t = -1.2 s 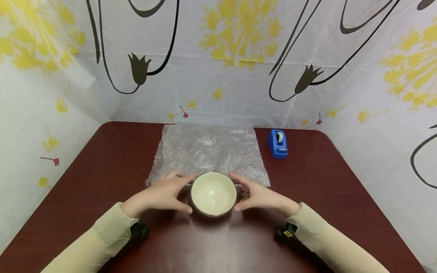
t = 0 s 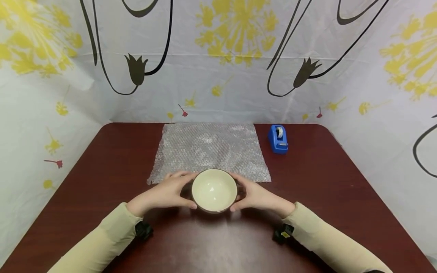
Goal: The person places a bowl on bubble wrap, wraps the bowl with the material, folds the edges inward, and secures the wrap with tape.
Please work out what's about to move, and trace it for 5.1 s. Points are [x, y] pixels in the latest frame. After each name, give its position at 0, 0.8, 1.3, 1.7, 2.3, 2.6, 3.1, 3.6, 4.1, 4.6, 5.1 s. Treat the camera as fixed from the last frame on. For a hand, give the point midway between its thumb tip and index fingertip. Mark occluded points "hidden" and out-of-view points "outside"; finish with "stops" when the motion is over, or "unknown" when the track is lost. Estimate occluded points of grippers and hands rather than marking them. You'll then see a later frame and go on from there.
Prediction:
cream bowl with dark rim: [214, 191] [215, 176] [214, 143] [213, 129] [213, 131] [213, 137] [215, 141] stops
left hand: [203, 190] [203, 175] [202, 143] [201, 129] [202, 131] [203, 136] [205, 140] stops
right hand: [232, 190] [232, 173] [231, 141] [231, 129] [228, 129] [228, 134] [230, 139] [236, 137] [252, 126] [258, 120] [244, 119]

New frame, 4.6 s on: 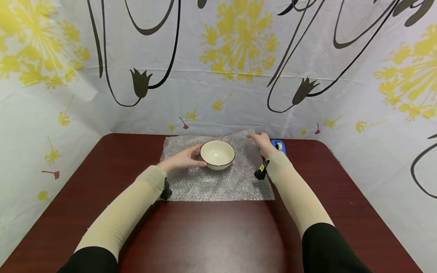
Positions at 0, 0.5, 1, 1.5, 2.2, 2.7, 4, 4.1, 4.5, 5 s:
left hand: [208, 153] [209, 153] [209, 153] [208, 153] [209, 153] [217, 160] [218, 174] stops
right hand: [258, 133] [244, 132] [228, 138] [221, 162] [222, 162] [220, 164] [251, 172] [249, 175] [245, 169] [239, 150]

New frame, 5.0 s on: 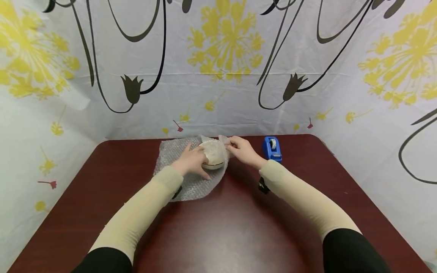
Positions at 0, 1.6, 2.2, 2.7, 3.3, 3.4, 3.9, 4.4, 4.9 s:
clear bubble wrap sheet: [199, 168] [193, 167] [192, 167] [192, 167] [192, 163] [191, 163] [196, 165] [203, 169] [203, 168]
left hand: [213, 173] [194, 157] [182, 142] [176, 137] [181, 126] [182, 124] [210, 131] [222, 149] [218, 156]
right hand: [232, 148] [221, 159] [220, 165] [219, 165] [218, 164] [218, 163] [216, 161] [215, 159] [216, 156]

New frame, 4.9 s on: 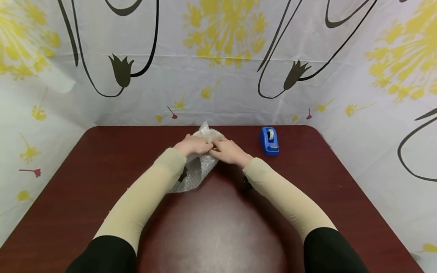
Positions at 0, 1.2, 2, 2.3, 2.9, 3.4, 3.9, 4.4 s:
clear bubble wrap sheet: [198, 160] [194, 161] [194, 161] [197, 158] [205, 150] [207, 145] [209, 143] [209, 142]
left hand: [214, 148] [171, 157] [187, 159] [194, 160] [205, 155] [205, 151] [204, 151] [205, 140]
right hand: [212, 148] [215, 156] [211, 156] [211, 156] [214, 154] [214, 160] [215, 149] [218, 153]

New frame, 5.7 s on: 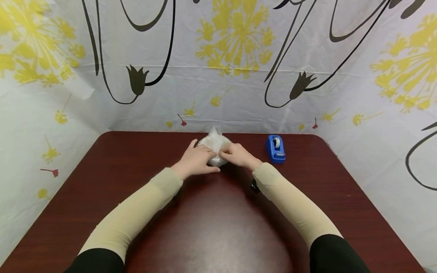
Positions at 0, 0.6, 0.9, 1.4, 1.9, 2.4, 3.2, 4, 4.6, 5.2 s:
right hand: [224, 155] [220, 152] [219, 153] [219, 153] [247, 136] [287, 149] [284, 151] [289, 152] [290, 156] [287, 165]

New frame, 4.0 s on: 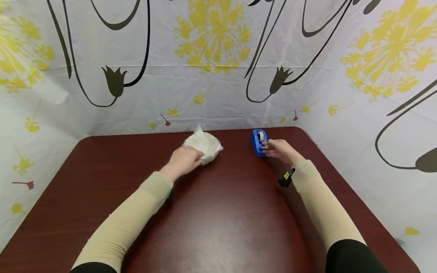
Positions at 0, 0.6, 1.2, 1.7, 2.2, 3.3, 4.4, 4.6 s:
strip of clear tape: hidden [265, 146] [266, 153] [265, 158] [250, 145] hidden hidden hidden
right hand: [271, 146] [273, 149] [271, 157] [271, 161] [260, 148] [209, 150] stops

